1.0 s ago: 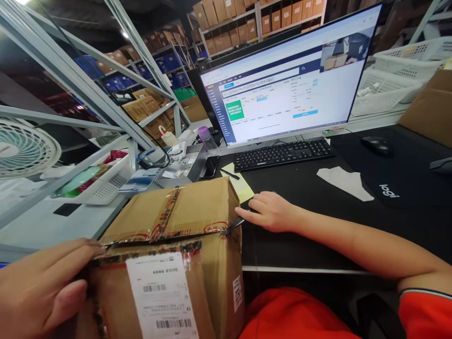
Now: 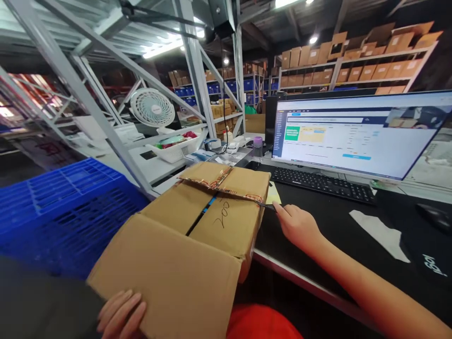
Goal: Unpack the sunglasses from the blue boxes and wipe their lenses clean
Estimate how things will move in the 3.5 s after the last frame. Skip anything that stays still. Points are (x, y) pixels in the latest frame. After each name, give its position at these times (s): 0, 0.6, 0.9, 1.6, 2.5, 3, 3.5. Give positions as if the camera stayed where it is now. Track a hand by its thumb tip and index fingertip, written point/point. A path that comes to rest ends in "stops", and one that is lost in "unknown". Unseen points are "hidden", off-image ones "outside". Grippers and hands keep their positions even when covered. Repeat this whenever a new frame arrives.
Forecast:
brown cardboard shipping box: hidden (207, 222) (210, 214) (215, 197) (221, 188) (228, 189) (214, 216)
box cutter: (269, 206) (270, 205) (269, 205) (282, 188) (277, 196) (402, 204) (365, 183)
right hand: (281, 212)/(274, 203) (281, 212)/(274, 204) (284, 214)/(274, 204) (294, 192)/(284, 186) (293, 198)/(284, 192) (393, 206)/(400, 206) (359, 186)/(360, 187)

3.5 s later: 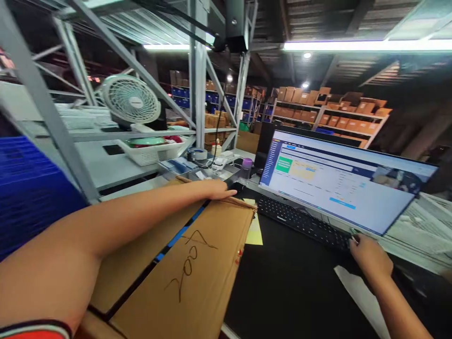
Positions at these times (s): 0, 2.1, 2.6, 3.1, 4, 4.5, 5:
brown cardboard shipping box: (177, 259) (148, 291) (136, 304) (137, 292) hidden hidden (158, 265)
blue sunglasses box: hidden (176, 242) (176, 242) (176, 242) (160, 227) (353, 231) (341, 279)
left hand: (234, 194)/(227, 190) (43, 212)/(57, 203) unknown
right hand: (349, 239)/(349, 240) outside/(206, 297) outside/(207, 312) unknown

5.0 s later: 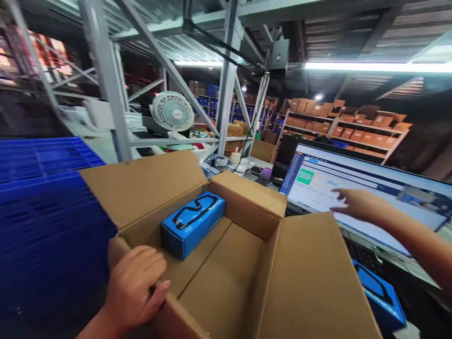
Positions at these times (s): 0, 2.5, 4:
brown cardboard shipping box: (212, 254) (213, 192) (258, 180)
blue sunglasses box: (378, 297) (378, 297) (370, 278)
blue sunglasses box: (193, 223) (235, 224) (239, 215)
left hand: (166, 276)/(159, 284) (197, 258)/(194, 244) (317, 307)/(315, 247)
right hand: (321, 198)/(321, 183) (251, 220)/(232, 204) (346, 311)/(344, 272)

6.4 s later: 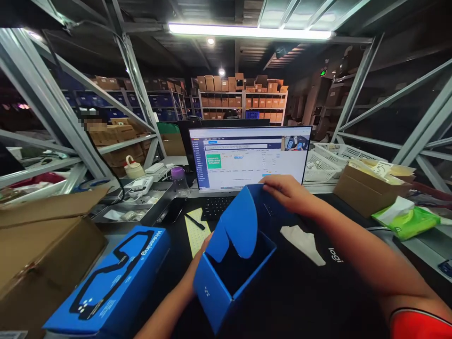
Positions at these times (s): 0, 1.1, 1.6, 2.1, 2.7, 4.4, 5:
blue sunglasses box: (237, 259) (217, 267) (225, 263) (229, 270) (229, 275) (226, 270) (223, 271)
black sunglasses case: hidden (223, 282) (249, 220) (304, 233) (289, 249) stops
white instruction leaflet: hidden hidden (222, 291) (222, 291) hidden (224, 299) (208, 297)
left hand: (221, 250)/(221, 239) (219, 319)/(174, 277) (222, 323)/(183, 271) (228, 336)/(189, 283) outside/(195, 300) (237, 338)/(200, 288) (230, 335)/(194, 291)
right hand: (263, 186)/(261, 194) (238, 268)/(231, 249) (268, 206)/(267, 209) (310, 220)/(315, 228) unknown

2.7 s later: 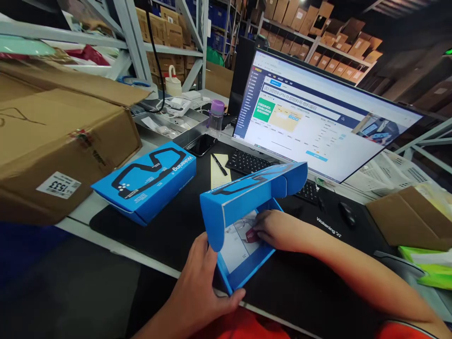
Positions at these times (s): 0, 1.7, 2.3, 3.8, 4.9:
blue sunglasses box: (249, 226) (246, 220) (243, 219) (205, 198) (211, 191)
left hand: (237, 284)/(216, 231) (237, 274)/(222, 224) (231, 268)/(214, 222) (176, 216)/(203, 211) (291, 268)/(290, 252)

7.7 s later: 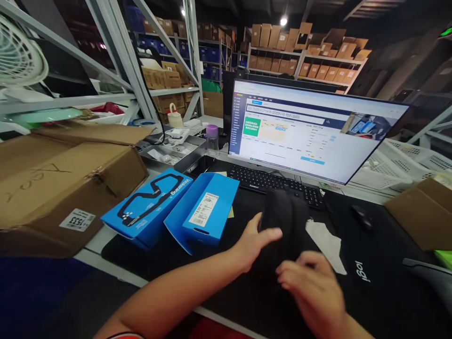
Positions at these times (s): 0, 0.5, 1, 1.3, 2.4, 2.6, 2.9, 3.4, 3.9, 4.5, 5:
black sunglasses case: (282, 234) (276, 236) (262, 210) (263, 214) (271, 224) (271, 224) (274, 222) (277, 231) (269, 225) (278, 236) (273, 233)
grey drawstring sunglasses pouch: hidden hidden (266, 204) (266, 208) (313, 201) (318, 193) (322, 233) (306, 274) stops
white tag and small packet: hidden hidden hidden hidden (288, 214) (287, 211) (287, 211) hidden hidden (277, 209) (281, 211)
left hand: (280, 233)/(276, 218) (270, 226)/(269, 216) (261, 214)/(260, 204) (273, 237)/(267, 214) (273, 242)/(270, 241) (279, 252)/(276, 257) (263, 241)/(277, 221) (261, 241)/(264, 240) (269, 249)/(269, 253) (264, 248)/(269, 237) (267, 244)/(271, 232)
right hand: (295, 275)/(285, 280) (286, 311)/(280, 320) (291, 248)/(277, 236) (280, 216)/(275, 202) (322, 192)/(313, 199) (330, 193)/(322, 197) (335, 238)/(333, 239) (318, 265)/(303, 249) (275, 227)/(259, 228) (286, 212)/(280, 204) (287, 216)/(290, 207)

